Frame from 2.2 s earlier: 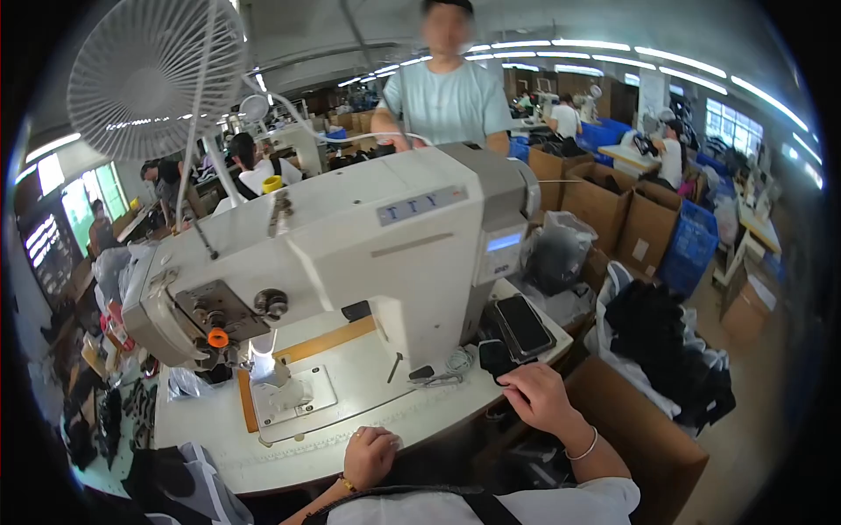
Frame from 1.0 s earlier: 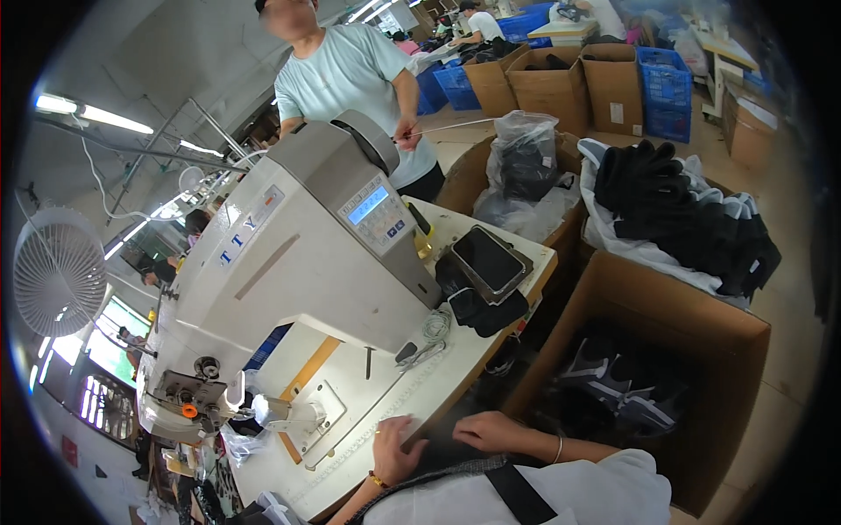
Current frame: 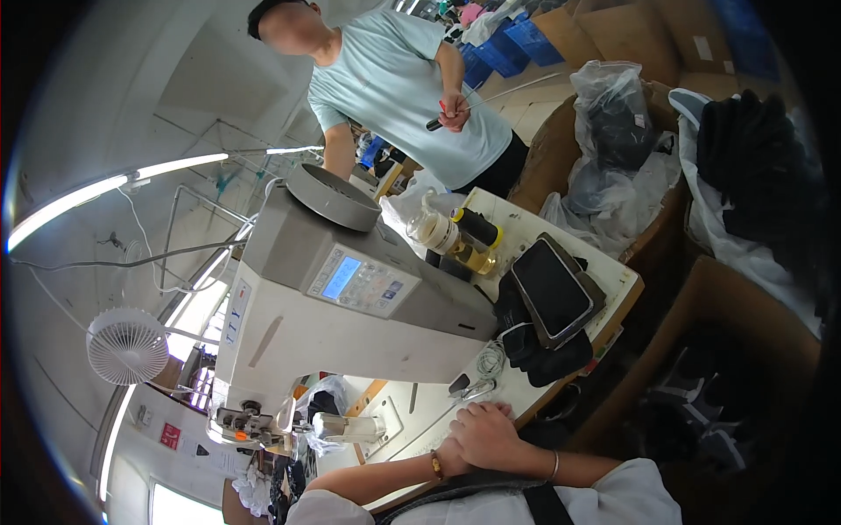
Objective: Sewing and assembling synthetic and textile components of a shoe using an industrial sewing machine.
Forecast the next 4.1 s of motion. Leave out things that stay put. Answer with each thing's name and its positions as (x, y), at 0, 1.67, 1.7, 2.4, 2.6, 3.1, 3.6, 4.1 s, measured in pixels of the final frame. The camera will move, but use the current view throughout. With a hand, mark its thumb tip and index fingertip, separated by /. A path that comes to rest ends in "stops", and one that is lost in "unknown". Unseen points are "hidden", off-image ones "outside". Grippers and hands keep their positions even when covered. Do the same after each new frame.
left hand: (490, 445)/(502, 421) (503, 450)/(515, 419) (504, 450)/(516, 420) (506, 452)/(511, 429) (431, 483)/(418, 467) (330, 414)/(330, 409) (325, 409)/(330, 410) (326, 391)/(322, 382)
right hand: (457, 442)/(462, 431) (550, 460)/(552, 456) (545, 456)/(547, 452) (487, 461)/(485, 462) (488, 465)/(486, 464) (422, 486)/(421, 488) (420, 460)/(424, 463) (401, 315)/(367, 299)

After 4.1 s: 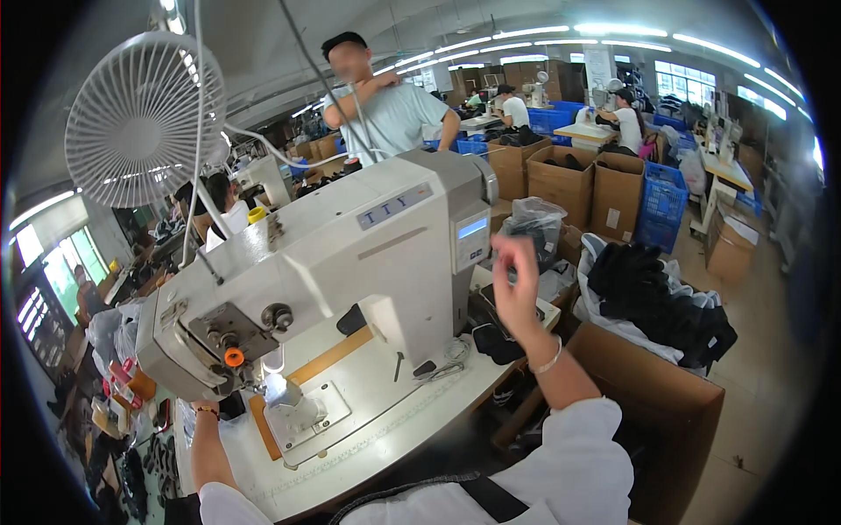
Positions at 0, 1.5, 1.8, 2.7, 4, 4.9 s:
black and grey fabric strip: hidden hidden hidden (208, 413) (206, 448) (221, 455)
black and grey fabric strip: hidden hidden hidden (219, 412) (250, 476) (241, 474)
left hand: (208, 372)/(206, 360) (182, 372)/(176, 361) (186, 383)/(175, 373) (200, 410)/(193, 410) (200, 449)/(185, 449) outside
right hand: (499, 262)/(495, 243) (514, 175)/(493, 182) (464, 253)/(460, 240) (225, 405)/(213, 382) (244, 455)/(239, 458) outside

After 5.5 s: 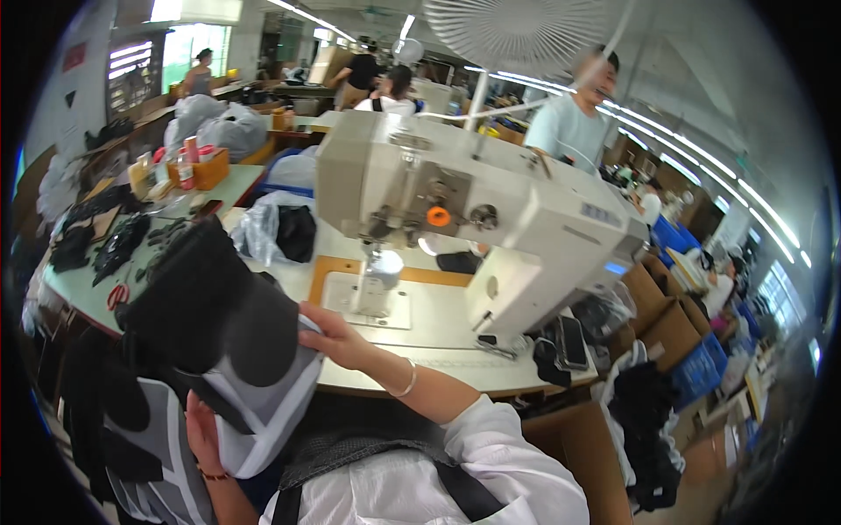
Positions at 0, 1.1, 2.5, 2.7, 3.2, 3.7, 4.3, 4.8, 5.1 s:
black and grey boot upper: (243, 348) (402, 339) (412, 308) (416, 305) (418, 309) (411, 304) (395, 308) (401, 305) (402, 307)
left hand: (184, 410)/(201, 383) (386, 300)/(380, 296) (377, 283)/(387, 305) (377, 280)/(387, 303) (376, 281)/(389, 296) (389, 271)/(383, 306) (377, 279)/(390, 302) (399, 285)/(402, 279) (393, 290)/(396, 284)
right hand: (296, 337)/(284, 310) (405, 343)/(400, 315) (673, 276)/(676, 270) (667, 262)/(661, 259) (673, 240)/(673, 237) (532, 320)/(534, 300) (402, 283)/(415, 268) (409, 295)/(413, 280) (407, 290)/(415, 279)

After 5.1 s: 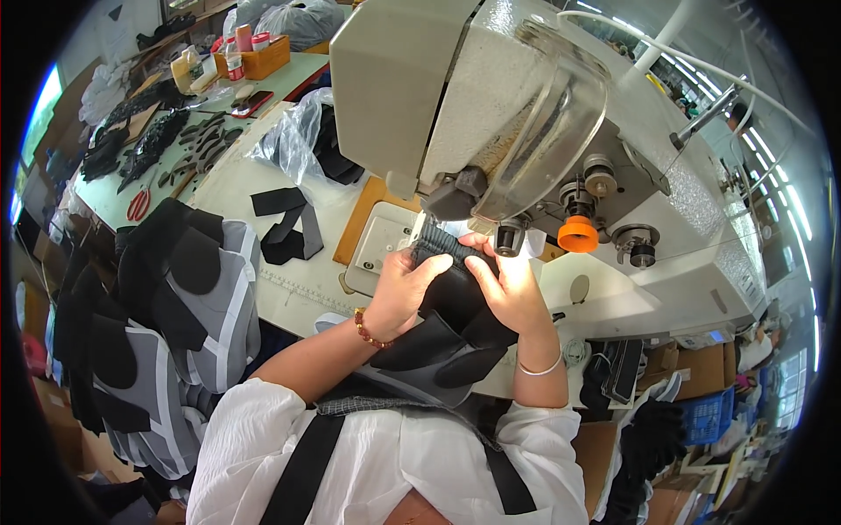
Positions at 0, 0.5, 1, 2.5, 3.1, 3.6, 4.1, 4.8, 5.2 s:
black and grey boot upper: (447, 328) (449, 321) (436, 327) (353, 334) (336, 330) (325, 347) (308, 342) (263, 393) (241, 405)
black and grey fabric strip: (277, 201) (277, 201) (277, 201) (247, 170) (170, 284) (239, 300) hidden hidden hidden
left hand: (445, 261)/(453, 252) (431, 258)/(441, 258) (265, 229)/(265, 221) (236, 192)/(240, 181) (215, 293)/(205, 277) (294, 296)/(296, 278) (280, 295)/(292, 284) (206, 350)/(222, 341) (184, 363)/(195, 354)
right hand: (465, 264)/(479, 251) (478, 257)/(462, 239) (479, 249)/(464, 237) (300, 277)/(306, 264) (325, 240)/(327, 231) (298, 270)/(288, 264) (279, 271)/(270, 271) (196, 360)/(192, 345) (175, 365)/(166, 355)

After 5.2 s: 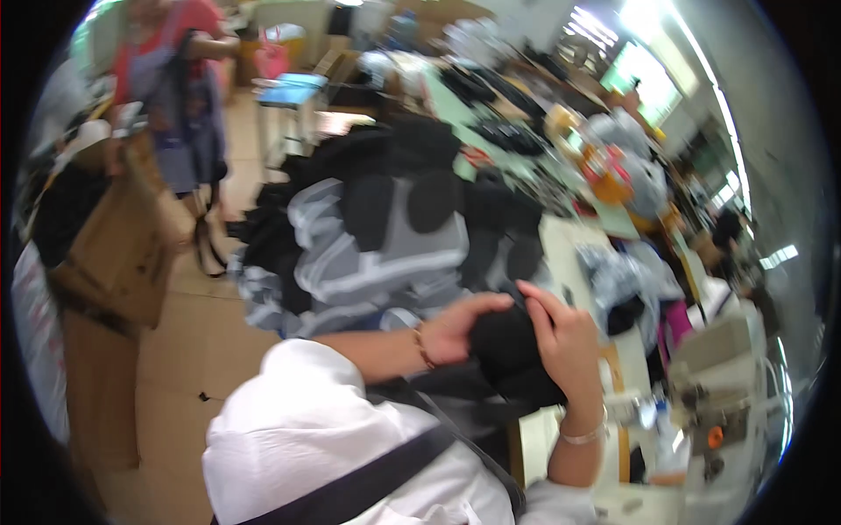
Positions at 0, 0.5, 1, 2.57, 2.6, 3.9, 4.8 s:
left hand: (505, 297)/(518, 306) (529, 303)/(543, 313) stops
right hand: (532, 301)/(525, 286) (557, 311)/(551, 296) (548, 311)/(546, 292) (550, 313)/(546, 297) stops

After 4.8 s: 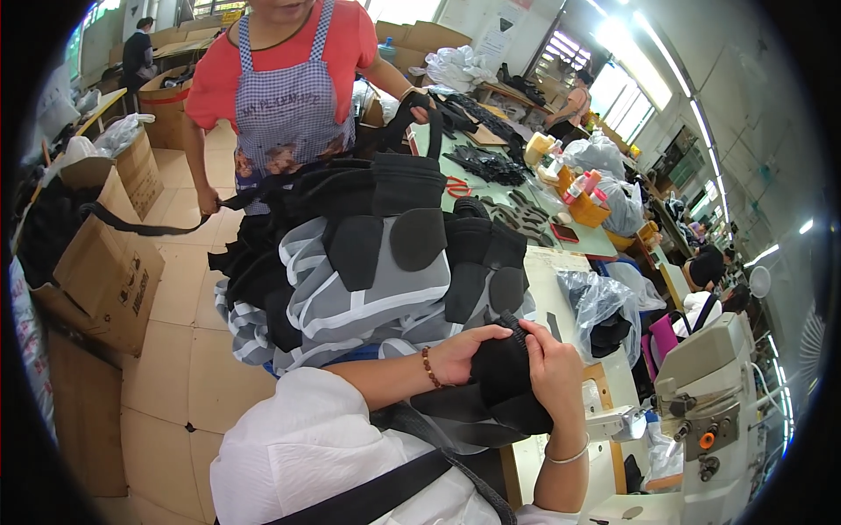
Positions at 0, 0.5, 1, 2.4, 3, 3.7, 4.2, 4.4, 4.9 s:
black and grey boot upper: (497, 387) (511, 381) (521, 389) (541, 426) (551, 427) (545, 400) (540, 401) stops
black and grey fabric strip: hidden hidden (484, 316) (531, 346) (539, 350) (524, 327) (525, 328) stops
left hand: (505, 331)/(518, 338) (508, 327)/(521, 334) (517, 336)/(529, 343) (554, 370)/(560, 367) (561, 377)/(567, 377) (552, 344)/(561, 349) (554, 356)/(557, 351) stops
right hand: (532, 335)/(525, 323) (542, 346)/(546, 325) (564, 356)/(553, 351) (579, 448)/(577, 438) (578, 407)/(585, 378) (568, 372)/(571, 344) (566, 367)/(573, 348) (563, 362)/(571, 356) (564, 359)/(570, 358)

